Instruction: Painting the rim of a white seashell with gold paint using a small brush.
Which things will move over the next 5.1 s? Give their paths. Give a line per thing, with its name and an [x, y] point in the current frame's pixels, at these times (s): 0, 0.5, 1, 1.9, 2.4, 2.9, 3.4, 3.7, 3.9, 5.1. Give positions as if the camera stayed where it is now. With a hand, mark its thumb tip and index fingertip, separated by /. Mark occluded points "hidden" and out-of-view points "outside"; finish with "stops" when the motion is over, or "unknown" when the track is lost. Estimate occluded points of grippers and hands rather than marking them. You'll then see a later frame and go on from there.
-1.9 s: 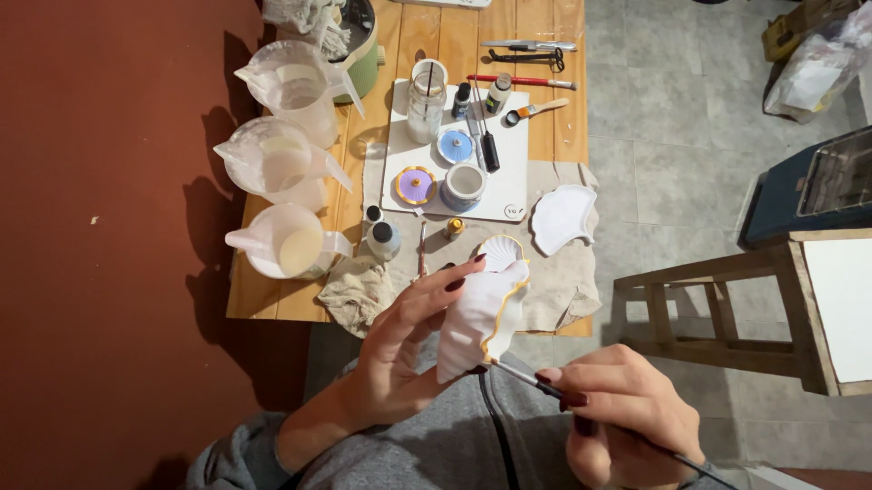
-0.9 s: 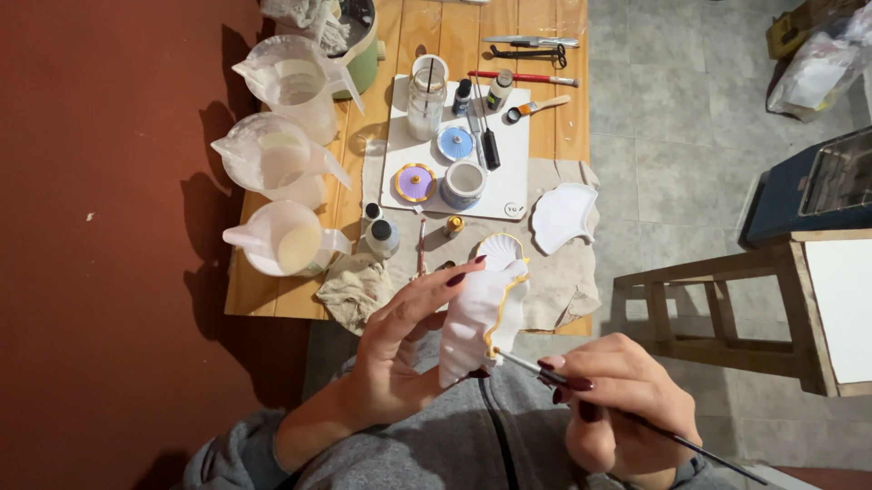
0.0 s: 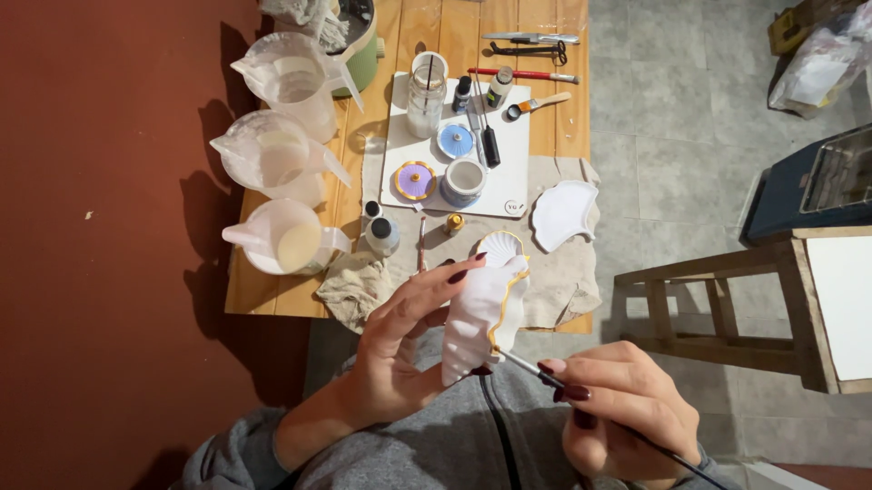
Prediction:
white conch seashell with gold rim: [482, 316] [482, 316] [482, 316] [483, 316] [480, 315] [481, 314] [482, 314] [478, 312] [457, 298] [467, 305]
thin black-handled paintbrush: [610, 419] [609, 422] [608, 422] [608, 424] [615, 423] [614, 425] [615, 424] [639, 421] [741, 385] [581, 357]
left hand: [483, 363]/[465, 280] [479, 365]/[465, 282] [477, 364]/[465, 281] [476, 361]/[463, 281] [478, 365]/[460, 276] [481, 365]/[460, 275] [482, 369]/[461, 277] [475, 374]/[457, 272] [436, 353]/[443, 256] [448, 344]/[451, 273]
right hand: [581, 390]/[584, 384] [578, 393]/[584, 384] [576, 394]/[585, 383] [579, 405]/[588, 388] [586, 397]/[585, 389] [584, 397]/[587, 389] [585, 396]/[588, 390] [619, 410]/[620, 388] [726, 381]/[723, 364] [571, 349]/[573, 341]

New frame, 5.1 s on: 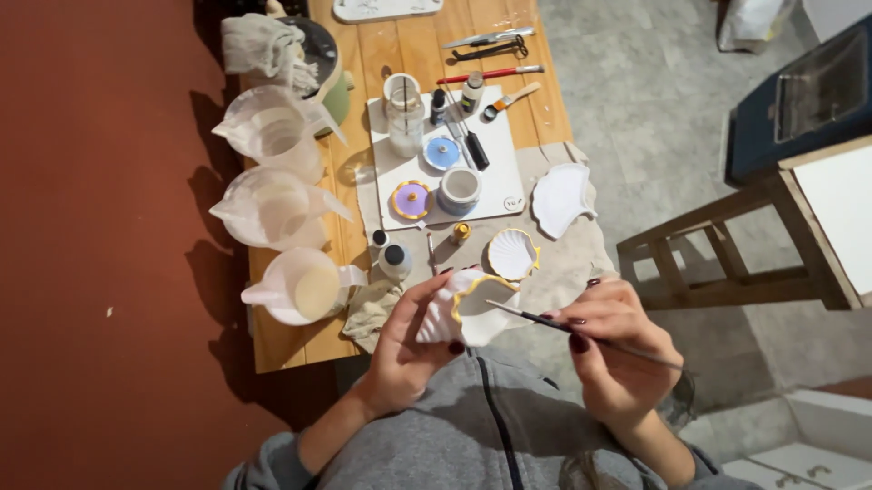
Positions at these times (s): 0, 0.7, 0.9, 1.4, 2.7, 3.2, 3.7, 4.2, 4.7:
white conch seashell with gold rim: [470, 308] [471, 307] [463, 306] [457, 310] [458, 308] [455, 307] [455, 306] [456, 307] [437, 291]
thin black-handled paintbrush: [589, 338] [572, 367] [594, 379] [578, 382] [566, 399] [564, 401] [570, 403] [574, 401] [638, 350]
left hand: [460, 350]/[448, 280] [461, 351]/[455, 277] [458, 353]/[447, 278] [462, 355]/[444, 291] [460, 354]/[444, 288] [457, 350]/[443, 286] [456, 351]/[441, 285] [458, 353]/[442, 286] [437, 334]/[411, 265]
right hand: [577, 331]/[577, 324] [553, 350]/[568, 350] [571, 358]/[586, 360] [552, 364]/[555, 370] [541, 371]/[560, 377] [537, 374]/[557, 378] [539, 380]/[563, 379] [547, 375]/[565, 377] [605, 350]/[622, 344]

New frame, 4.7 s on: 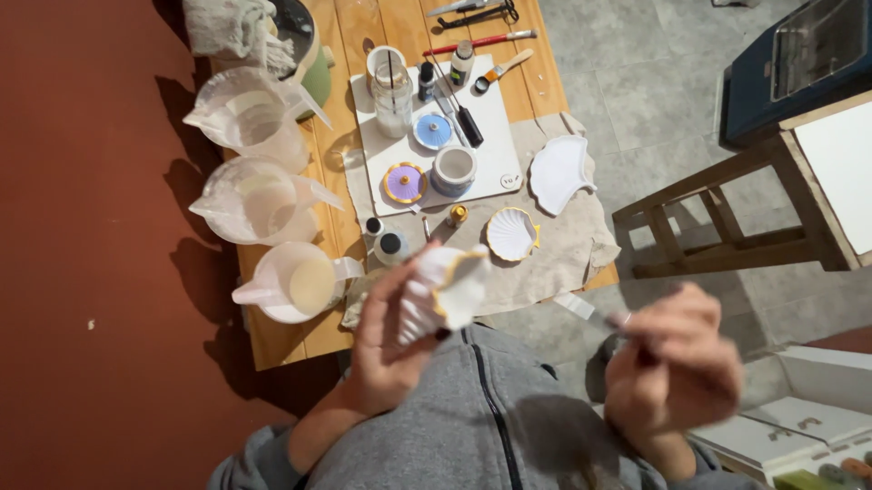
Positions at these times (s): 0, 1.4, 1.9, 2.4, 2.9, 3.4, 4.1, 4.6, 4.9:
white conch seashell with gold rim: [443, 290] [417, 283] [463, 303] [479, 315] [486, 320] stops
thin black-handled paintbrush: [661, 347] [493, 254] [659, 263] [617, 383] [610, 389] [613, 396] [618, 394] [628, 400] [630, 401]
left hand: [445, 335]/[414, 264] [418, 320]/[386, 256] [450, 341]/[438, 267] [474, 364]/[450, 281] [480, 366]/[461, 285] [482, 367]/[461, 285] [483, 369]/[464, 285] stops
right hand: [625, 348]/[643, 340] [484, 255]/[487, 254] [657, 264]/[656, 258] [568, 363]/[569, 361] [565, 370]/[553, 363] [561, 373]/[550, 371] [565, 375]/[556, 371] [575, 385]/[560, 381] [577, 383]/[572, 376]

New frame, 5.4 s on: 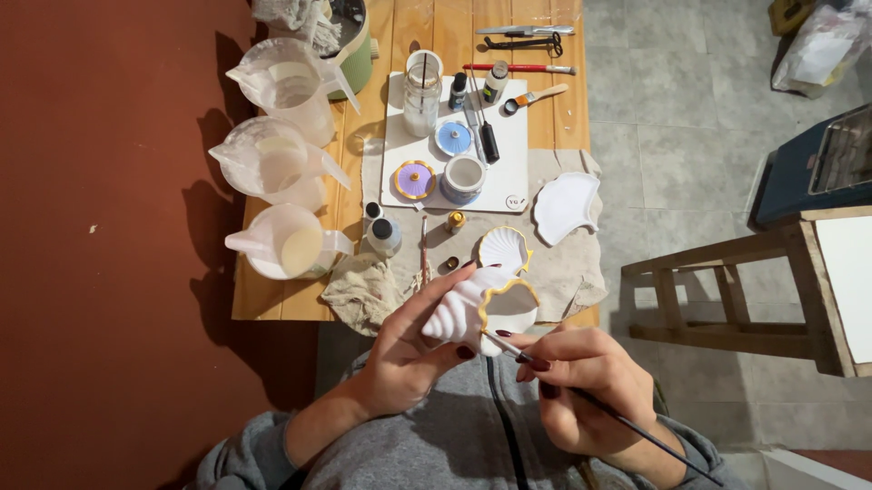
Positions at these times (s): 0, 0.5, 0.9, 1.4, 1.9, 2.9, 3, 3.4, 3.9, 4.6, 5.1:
thin black-handled paintbrush: [601, 406] [599, 405] [599, 406] [608, 411] [607, 409] [610, 404] [609, 405] [616, 402] [611, 392] [602, 382] [605, 393]
right hand: [549, 374]/[548, 365] [545, 374]/[548, 367] [549, 371]/[549, 365] [552, 374]/[546, 373] [553, 373]/[547, 373] [558, 381]/[546, 376] [554, 384]/[543, 377] [568, 381]/[556, 378] [564, 375]/[553, 370] [559, 359]/[548, 352] [553, 371]/[548, 363]

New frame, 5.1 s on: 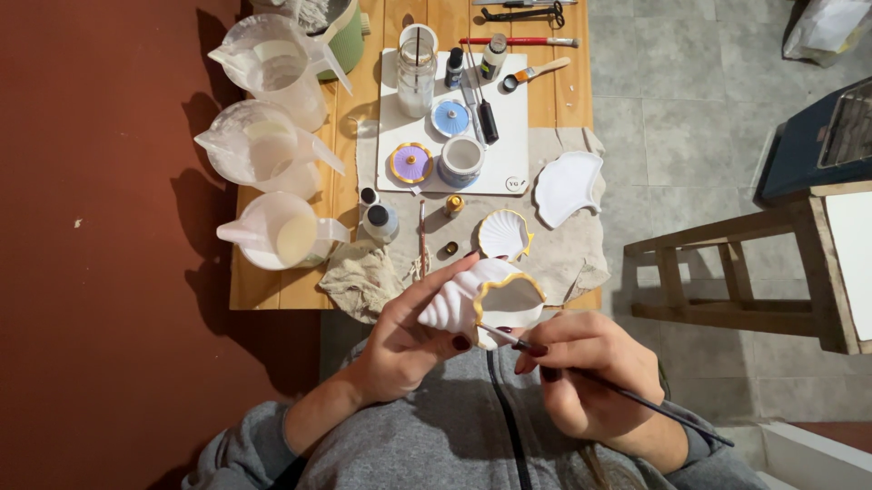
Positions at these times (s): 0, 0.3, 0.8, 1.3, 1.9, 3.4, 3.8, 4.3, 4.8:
white conch seashell with gold rim: [480, 301] [479, 301] [479, 301] [479, 301] [477, 304] [488, 326] [482, 323] [468, 313] [469, 314]
thin black-handled paintbrush: [604, 384] [604, 384] [604, 389] [608, 389] [665, 366] [615, 342] [635, 342] [601, 404] [601, 402]
left hand: [453, 346]/[474, 262] [455, 348]/[474, 263] [459, 345]/[472, 262] [446, 353]/[473, 264] [446, 328]/[468, 262] [449, 334]/[481, 288] [457, 346]/[480, 277] [463, 362]/[463, 277] [463, 362]/[464, 278]
right hand: [551, 362]/[545, 354] [555, 358]/[547, 352] [555, 364]/[540, 357] [558, 366]/[545, 359] [610, 342]/[614, 336] [556, 326]/[567, 325] [580, 313]/[591, 317] [556, 353]/[571, 369] [554, 353]/[574, 370]

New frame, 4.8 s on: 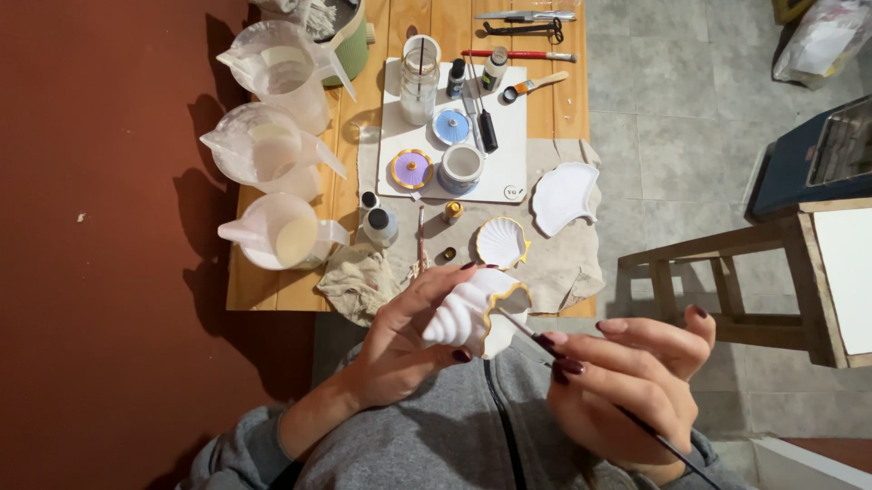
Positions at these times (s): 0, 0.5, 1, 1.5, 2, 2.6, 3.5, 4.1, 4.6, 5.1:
white conch seashell with gold rim: [477, 312] [477, 312] [477, 311] [476, 309] [471, 297] [405, 264] [414, 257] [452, 273] [471, 310] [471, 312]
thin black-handled paintbrush: [609, 399] [613, 403] [616, 403] [615, 410] [651, 386] [488, 246] [514, 247] [613, 310] [618, 408] [591, 423]
left hand: [471, 360]/[473, 277] [472, 360]/[474, 277] [475, 359]/[477, 274] [474, 357]/[475, 273] [464, 345]/[463, 265] [392, 286]/[386, 239] [399, 272]/[401, 232] [426, 274]/[448, 243] [458, 314]/[480, 275] [461, 316]/[482, 281]
right hand: [563, 351]/[583, 367] [565, 350]/[580, 371] [556, 346]/[577, 372] [566, 357]/[578, 381] [585, 346]/[612, 369] [480, 249]/[477, 243] [498, 249]/[498, 242] [601, 313]/[585, 298] [601, 396]/[594, 381] [572, 402]/[568, 399]

